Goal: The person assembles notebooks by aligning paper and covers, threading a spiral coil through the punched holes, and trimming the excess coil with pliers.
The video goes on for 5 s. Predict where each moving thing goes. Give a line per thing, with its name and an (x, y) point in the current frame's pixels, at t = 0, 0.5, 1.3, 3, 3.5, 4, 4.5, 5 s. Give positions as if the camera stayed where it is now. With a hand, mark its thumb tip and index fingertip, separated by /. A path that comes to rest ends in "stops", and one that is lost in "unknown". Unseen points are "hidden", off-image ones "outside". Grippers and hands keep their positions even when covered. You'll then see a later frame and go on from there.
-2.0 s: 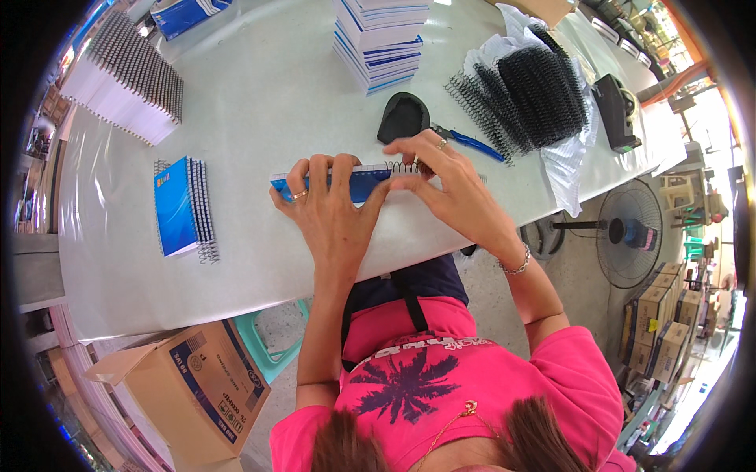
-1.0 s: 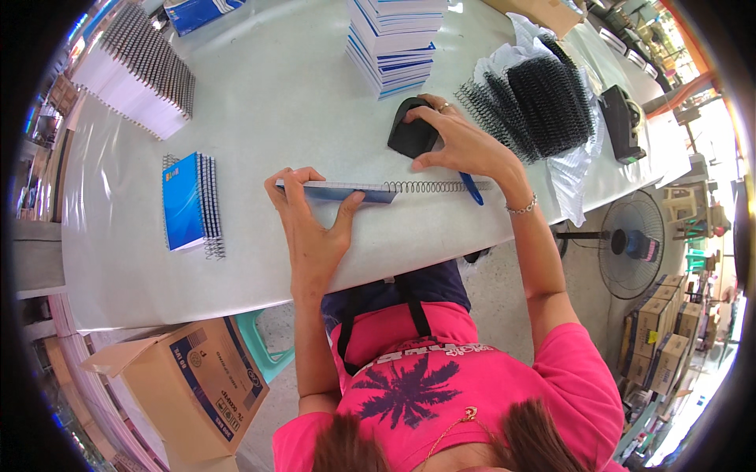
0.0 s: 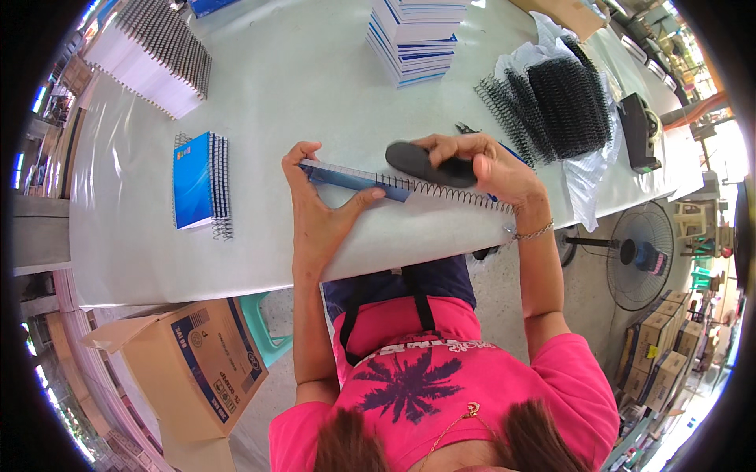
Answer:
blue notebook: (354, 182) (349, 185) (357, 193) (378, 190) (380, 185) (375, 180) (380, 168) (360, 174)
black spiral coil: (446, 192) (422, 204) (415, 208) (400, 185) (396, 168) (389, 161) (374, 155) (357, 155)
black rubber pad: (430, 164) (407, 166) (403, 172) (377, 144) (426, 103) stops
blue-handled pliers: (494, 146) (494, 146) (494, 146) (494, 146) (494, 146) (484, 162) (354, 224) (389, 225)
left hand: (376, 194)/(310, 145) (379, 199)/(307, 139) (385, 206)/(320, 143) (356, 182)/(337, 141) (356, 175)/(340, 149) (343, 171)/(337, 161) (336, 189)/(335, 167) (321, 190)/(316, 166)
right hand: (441, 181)/(415, 170) (424, 189)/(411, 178) (446, 191)/(412, 184) (385, 175)/(377, 155) (423, 125)/(439, 90) (470, 167)/(482, 132) (356, 228)/(348, 190) (383, 206)/(368, 193)

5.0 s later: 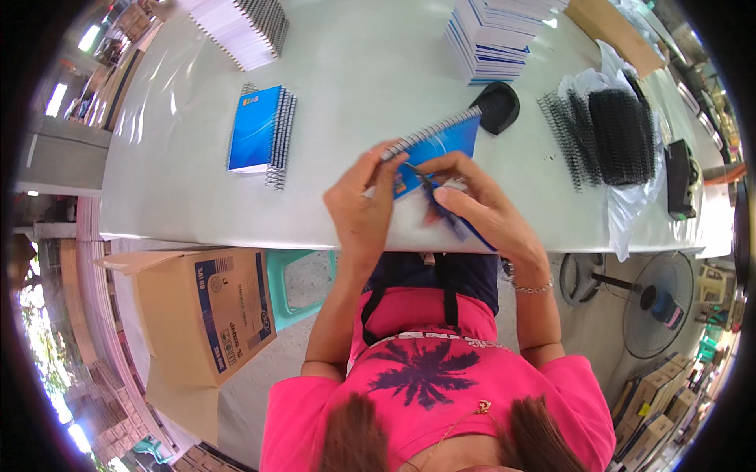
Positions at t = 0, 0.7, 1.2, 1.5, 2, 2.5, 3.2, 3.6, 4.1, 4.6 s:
blue notebook: (433, 147) (249, 129) (257, 122) stops
black spiral coil: (432, 130) (223, 121) (239, 113) stops
blue notebook: hidden outside outside outside outside (423, 117) (407, 140) stops
black spiral coil: hidden hidden hidden hidden hidden hidden hidden hidden (598, 144) (484, 148)
blue-handled pliers: (446, 203) (544, 168) stops
left hand: (384, 161)/(384, 137) (225, 150)/(221, 155) (299, 132)/(233, 95) (294, 139)/(234, 93) (331, 55)/outside (395, 101)/(416, 88) (439, 148)/(415, 127) (447, 150)/(420, 131) (444, 149)/(423, 131) (446, 149)/(426, 131)
right hand: (442, 187)/(428, 173) (535, 127)/(529, 116) outside outside outside (619, 103)/(620, 98) (634, 151)/(640, 155) (644, 152)/(647, 152) (594, 132)/(599, 121) (473, 154)/(480, 138)

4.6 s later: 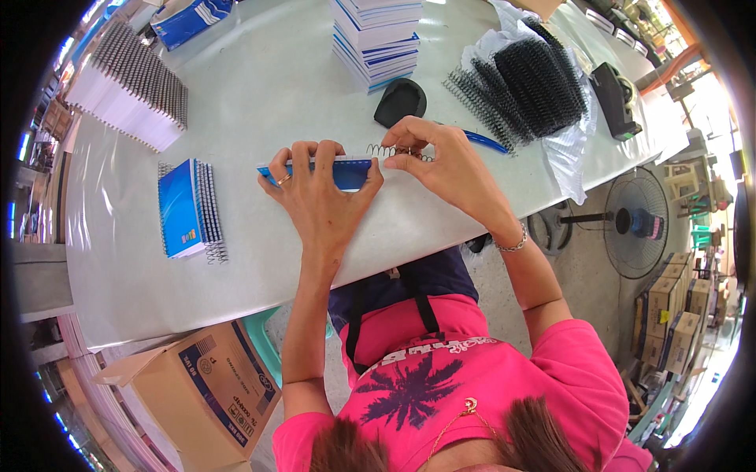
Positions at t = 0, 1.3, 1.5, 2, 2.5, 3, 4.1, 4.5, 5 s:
blue notebook: (321, 175) (324, 168) (326, 170) (328, 182) (330, 184) (340, 184) (356, 193) stops
black spiral coil: (399, 152) (384, 139) (375, 149) (424, 186) (412, 189) (424, 190) (427, 201) (409, 206) (413, 189)
black rubber pad: (400, 103) (400, 103) (400, 103) (400, 105) (389, 150) (391, 152) (392, 160) (383, 172) (385, 148)
left hand: (365, 166)/(339, 157) (345, 165)/(300, 147) (356, 167)/(303, 148) (357, 186)/(306, 165) (363, 188)/(308, 166) (369, 188)/(316, 164) (372, 197)/(320, 165) (369, 200)/(310, 160) (361, 193)/(309, 154)
right hand: (391, 162)/(392, 144) (375, 149)/(379, 142) (371, 156)/(374, 151) (395, 137)/(402, 102) (407, 193)/(403, 165) (401, 185)/(397, 159) (412, 187)/(395, 168) (397, 197)/(400, 179) (396, 174)/(392, 144)

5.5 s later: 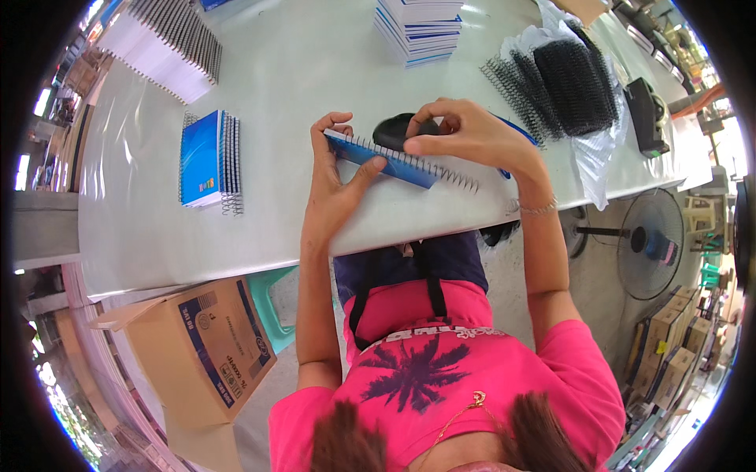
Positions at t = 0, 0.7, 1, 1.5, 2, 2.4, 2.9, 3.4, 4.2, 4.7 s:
blue notebook: (380, 159) (388, 165) (385, 165) (380, 150) (382, 151) (387, 143) (385, 145) (316, 149) (192, 173) (206, 152)
black spiral coil: (416, 162) (404, 162) (397, 158) (390, 134) (394, 128) (391, 128) (388, 125) (311, 116) (215, 161) (227, 161)
black rubber pad: (403, 131) (391, 133) (387, 130) (408, 106) stops
blue-handled pliers: (510, 132) (510, 132) (510, 132) (485, 129) (435, 149) (362, 194) (362, 195) (437, 158) (484, 119) (494, 128)
left hand: (385, 163)/(344, 118) (385, 162)/(346, 119) (385, 164)/(350, 120) (366, 145)/(338, 132) (357, 150)/(350, 138) (344, 159)/(344, 140) (341, 163)/(343, 144) (284, 159)/(278, 144) (205, 112)/(218, 107) (237, 126)/(204, 107)
right hand: (412, 145)/(414, 140) (392, 145)/(402, 129) (391, 144)/(392, 138) (467, 138)/(486, 108) (424, 164)/(436, 124) (365, 203)/(362, 165) (361, 205)/(364, 173) (431, 170)/(427, 145) (480, 127)/(479, 109) (500, 52)/(497, 40)

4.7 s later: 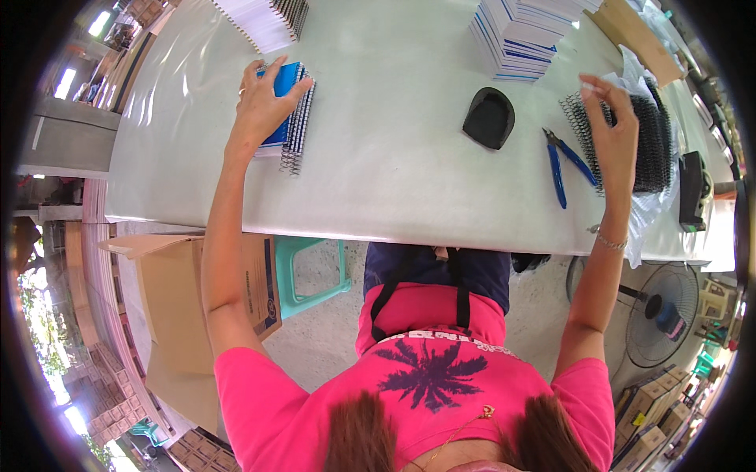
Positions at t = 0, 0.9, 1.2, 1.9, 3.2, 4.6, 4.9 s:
blue notebook: hidden outside outside (501, 76) (443, 152) (435, 152) (434, 151)
black spiral coil: hidden hidden hidden hidden (603, 165) (526, 167) (521, 159)
left hand: (310, 85)/(279, 57) (310, 89)/(271, 53) (364, 55)/(330, 1) (462, 63)/(482, 33) (492, 170)/(450, 134) (482, 162)/(457, 137) (482, 162)/(456, 138)
right hand: (586, 91)/(585, 78) outside outside (535, 91)/outside (612, 136)/(604, 120) (503, 168)/(504, 151) (507, 162)/(505, 145)

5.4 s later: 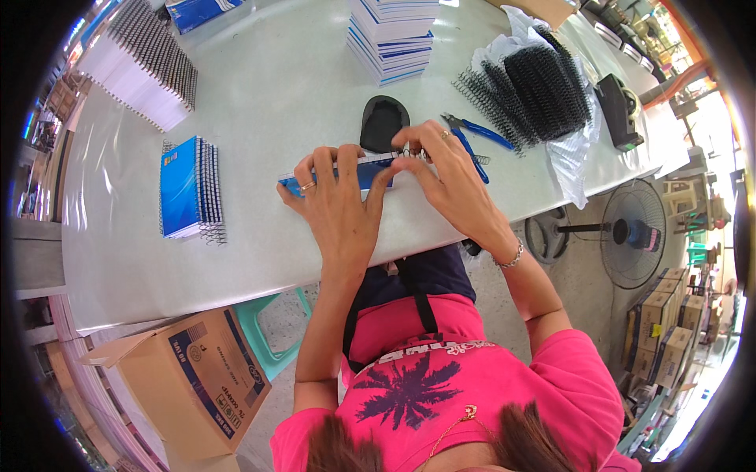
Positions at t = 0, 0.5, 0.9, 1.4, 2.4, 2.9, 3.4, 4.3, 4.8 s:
blue notebook: (339, 176) (334, 183) (340, 183) (338, 185) (339, 185) (339, 191) (328, 185) (343, 188) (355, 174)
black spiral coil: (432, 153) (396, 169) (440, 184) (426, 201) (412, 205) (396, 205) (431, 215) (367, 189) (367, 157)
black rubber pad: (384, 124) (384, 124) (384, 124) (407, 164) (401, 171) (390, 146) (379, 183) (347, 142) (374, 122)
left hand: (388, 173)/(357, 158) (365, 176)/(309, 152) (365, 189)/(313, 163) (368, 193)/(314, 165) (371, 198)/(298, 150) (370, 204)/(302, 154) (364, 201)/(305, 153) (367, 200)/(303, 151) (353, 170)/(308, 154)
right hand: (404, 159)/(404, 152) (384, 174)/(388, 158) (391, 151)/(391, 121) (427, 203)/(419, 178) (418, 207)/(404, 176) (394, 185)/(397, 161) (395, 213)/(381, 184) (356, 177)/(356, 158) (402, 131)/(417, 86)

